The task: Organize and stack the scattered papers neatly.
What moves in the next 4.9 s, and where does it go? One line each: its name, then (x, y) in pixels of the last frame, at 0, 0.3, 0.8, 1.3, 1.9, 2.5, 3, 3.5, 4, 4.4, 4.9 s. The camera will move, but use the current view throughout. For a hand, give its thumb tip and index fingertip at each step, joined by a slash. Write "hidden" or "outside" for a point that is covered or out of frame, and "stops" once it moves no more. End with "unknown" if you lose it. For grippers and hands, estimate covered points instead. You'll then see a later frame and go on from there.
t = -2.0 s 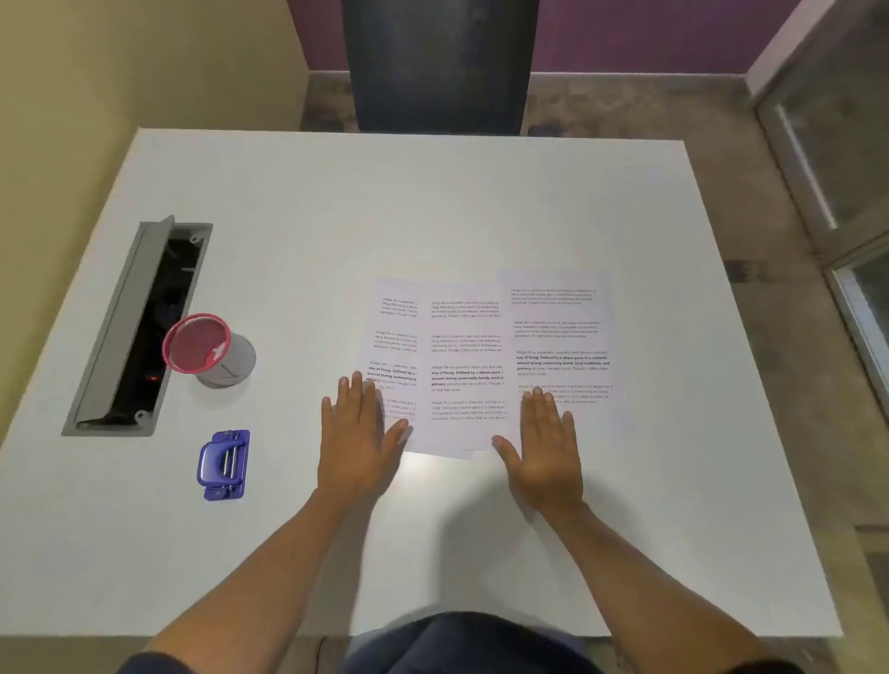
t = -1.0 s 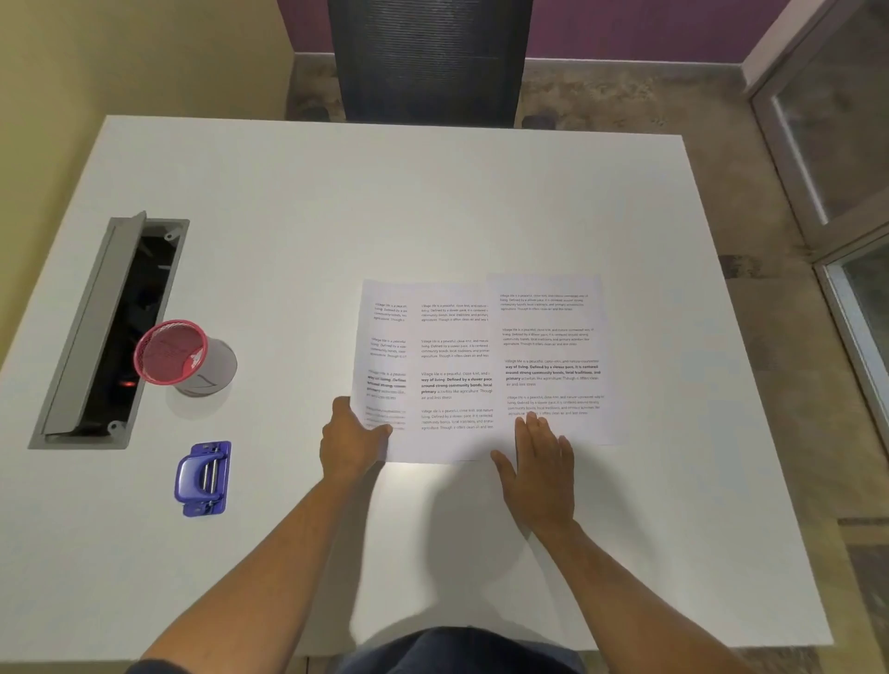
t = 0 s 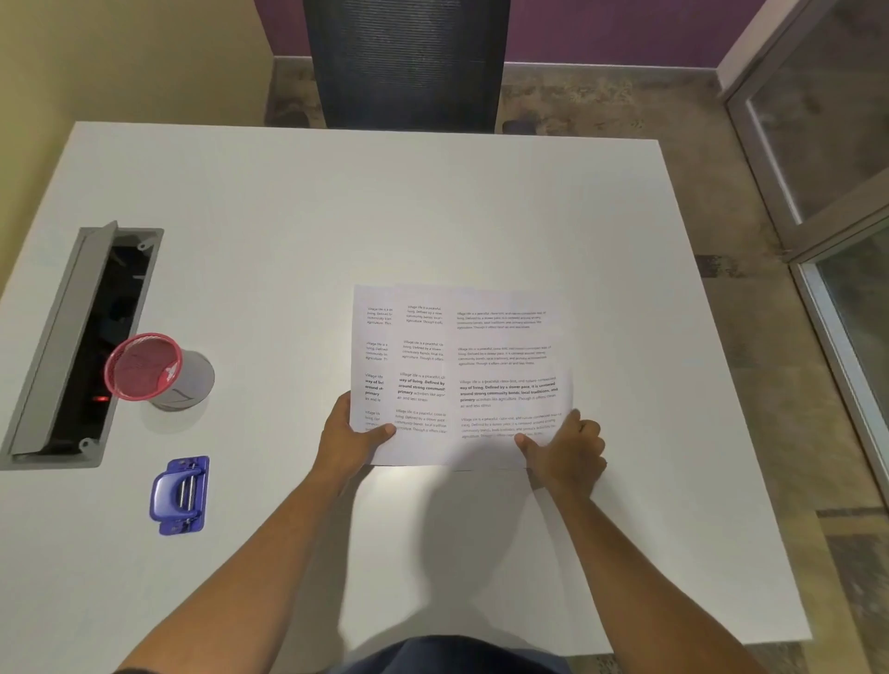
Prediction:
stack of printed white papers: (461, 375) (459, 378) (449, 377) (453, 397) (452, 434) (449, 353) (455, 376) (455, 373) (444, 344) (469, 351) (451, 373)
left hand: (394, 428)/(368, 394) (409, 431)/(388, 400) (409, 434)/(397, 403) (396, 462)/(387, 421) (391, 499)/(391, 455) (388, 375)/(367, 337) (401, 387)/(388, 363) (406, 391)/(393, 371) (414, 387)/(398, 344) (378, 396)/(369, 361) (358, 385)/(346, 358)
right hand: (516, 439)/(568, 427) (489, 443)/(541, 430) (472, 445)/(529, 424) (522, 428)/(510, 419) (497, 450)/(493, 422) (508, 386)/(515, 353) (503, 386)/(508, 360) (497, 396)/(501, 367) (525, 426)/(526, 392) (561, 409)/(567, 384) (552, 381)/(558, 365)

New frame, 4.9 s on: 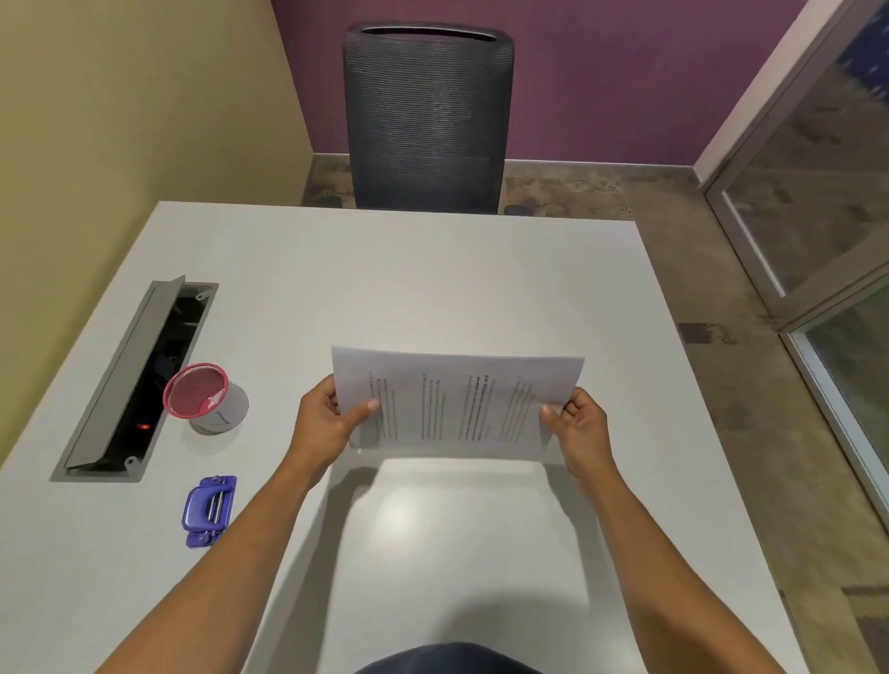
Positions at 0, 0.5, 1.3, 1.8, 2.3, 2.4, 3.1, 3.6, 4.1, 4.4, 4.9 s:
stack of printed white papers: (456, 402) (459, 409) (459, 401) (470, 384) (466, 380) (461, 391) (450, 347) (460, 374) (452, 404) (456, 399) (447, 387)
left hand: (377, 403)/(369, 380) (374, 420)/(371, 406) (392, 394)/(377, 351) (436, 377)/(448, 372) (417, 385)/(416, 368) (415, 390)/(410, 371) (407, 366)/(402, 346) (381, 399)/(372, 376) (377, 396)/(372, 387) (384, 415)/(376, 399) (384, 400)/(383, 387)
right hand: (541, 408)/(545, 393) (528, 425)/(527, 415) (541, 396)/(537, 383) (523, 358)/(541, 314) (513, 391)/(516, 370) (509, 394)/(514, 372) (529, 422)/(559, 398) (546, 411)/(548, 389) (546, 413)/(548, 395) (528, 422)/(531, 403) (539, 419)/(570, 405)

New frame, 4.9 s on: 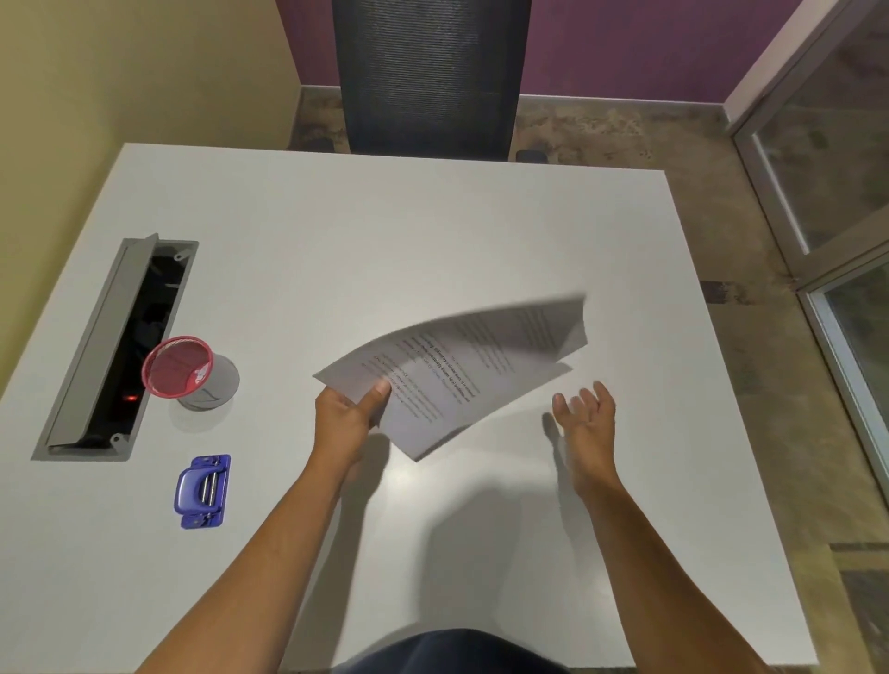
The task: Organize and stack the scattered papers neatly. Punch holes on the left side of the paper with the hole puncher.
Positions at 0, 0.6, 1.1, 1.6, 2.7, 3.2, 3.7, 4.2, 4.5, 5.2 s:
stack of printed white papers: (456, 368) (459, 388) (463, 420) (457, 422) (451, 436) (470, 433) (484, 427) (478, 419) (474, 419) (464, 419)
blue hole puncher: (203, 491) (203, 491) (203, 491) (203, 491) (213, 485) (323, 443) (384, 414) (394, 409) stops
left hand: (386, 383)/(384, 368) (406, 440)/(393, 416) (388, 451)/(388, 456) (393, 460)/(391, 465) (206, 479)/(200, 478) (316, 435)/(316, 435) (382, 405)/(378, 407) (396, 398)/(392, 400) stops
right hand: (555, 401)/(588, 384) (518, 414)/(520, 406) (518, 424)/(522, 421) (512, 432)/(518, 420) (504, 446)/(507, 439) (518, 445)/(520, 432) (534, 435)/(533, 427) (525, 433)/(525, 426) (522, 431)/(524, 425) (512, 428)/(512, 419)

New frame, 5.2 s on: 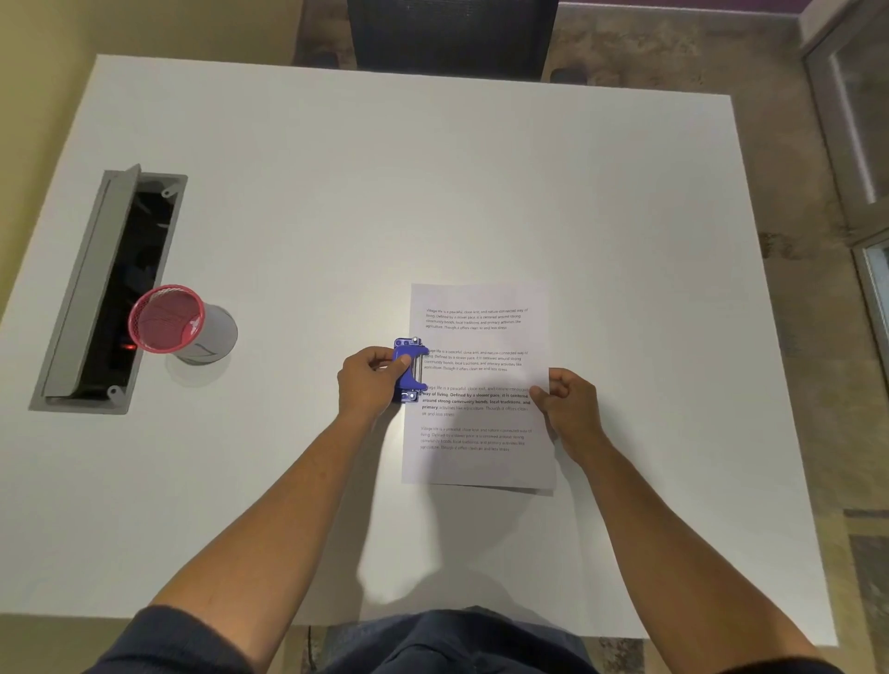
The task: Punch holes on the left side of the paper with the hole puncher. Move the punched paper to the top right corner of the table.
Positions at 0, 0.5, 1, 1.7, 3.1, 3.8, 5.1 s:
stack of printed white papers: (479, 382) (481, 381) (482, 380) (477, 378) (477, 377) (486, 376) (639, 346)
left hand: (405, 358)/(399, 360) (406, 357)/(399, 359) (406, 358)/(399, 359) (395, 322)/(389, 350) (379, 331)/(376, 343) (411, 344)/(395, 353) (575, 338)/(579, 329)
right hand: (531, 394)/(532, 385) (533, 393)/(535, 381) (533, 391)/(535, 380) (531, 389)/(535, 381) (529, 386)/(533, 370) (538, 391)/(540, 376) (705, 372)/(709, 353)

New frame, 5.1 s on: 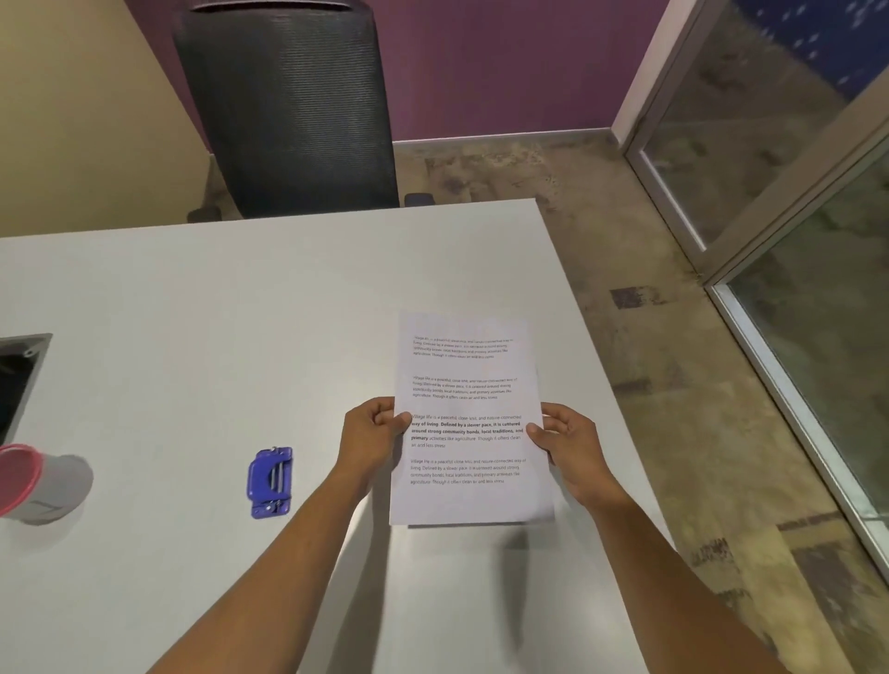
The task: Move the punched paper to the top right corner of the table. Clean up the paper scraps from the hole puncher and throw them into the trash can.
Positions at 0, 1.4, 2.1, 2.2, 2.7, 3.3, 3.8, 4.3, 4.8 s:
stack of printed white papers: (469, 414) (508, 268) (509, 269) (510, 269) (511, 262) stops
left hand: (408, 419)/(410, 411) (471, 270)/(467, 267) (471, 267)/(471, 266) (471, 264)/(467, 262) (435, 310)/(433, 308) (303, 435)/(303, 428) (252, 495)/(235, 489) (253, 488)/(248, 501) (242, 496)/(242, 511)
right hand: (527, 426)/(530, 408) (552, 271)/(555, 261) (560, 264)/(562, 260) (559, 264)/(561, 260) (504, 316)/(505, 311) (409, 427)/(408, 416) (329, 516)/(341, 488) (339, 547)/(348, 499) (339, 532)/(349, 492)

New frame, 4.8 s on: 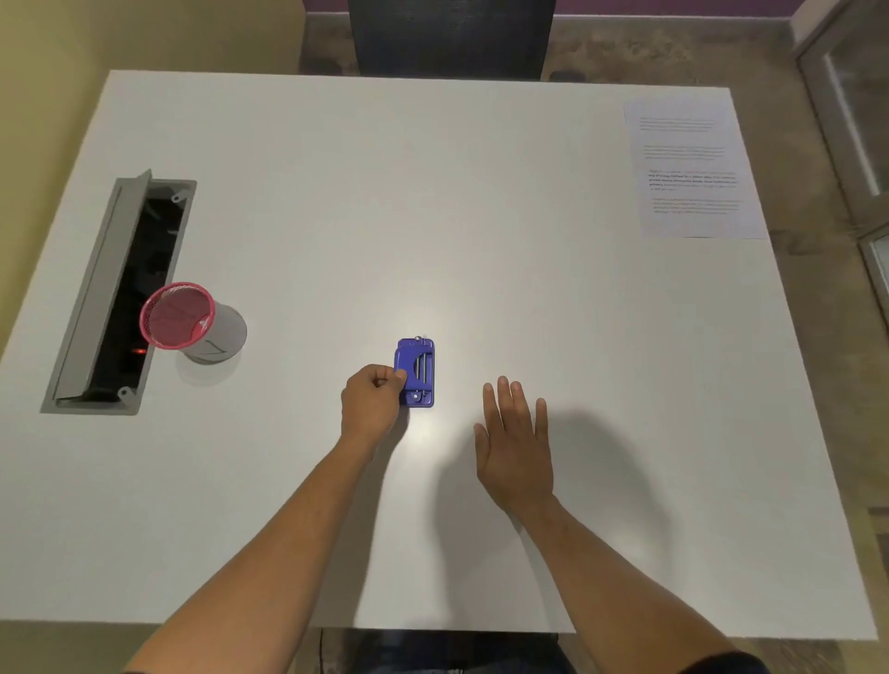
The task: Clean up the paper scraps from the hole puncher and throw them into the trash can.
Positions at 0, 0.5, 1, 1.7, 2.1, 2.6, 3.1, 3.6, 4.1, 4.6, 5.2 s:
blue hole puncher: (414, 371) (396, 383) (395, 382) (397, 370) (465, 350) (470, 344) stops
tiny white paper scrap: hidden (425, 337) (425, 337) (425, 337) hidden hidden hidden hidden hidden (463, 409) (484, 429)
left hand: (398, 372)/(399, 386) (380, 377)/(380, 391) (377, 381)/(375, 398) (378, 369)/(376, 389) (452, 344)/(452, 362) (443, 341)/(444, 357) (421, 337)/(415, 343) (412, 342)/(417, 344) (415, 342)/(414, 357) (450, 403)/(456, 413) (415, 404)/(411, 418)
right hand: (484, 424)/(494, 388) (485, 426)/(495, 388) (485, 425)/(495, 389) (485, 425)/(495, 388) (486, 424)/(495, 388) (484, 426)/(494, 389) (485, 424)/(494, 390) (484, 424)/(492, 390) (490, 397)/(480, 399) (476, 388)/(448, 380) (495, 403)/(465, 397)

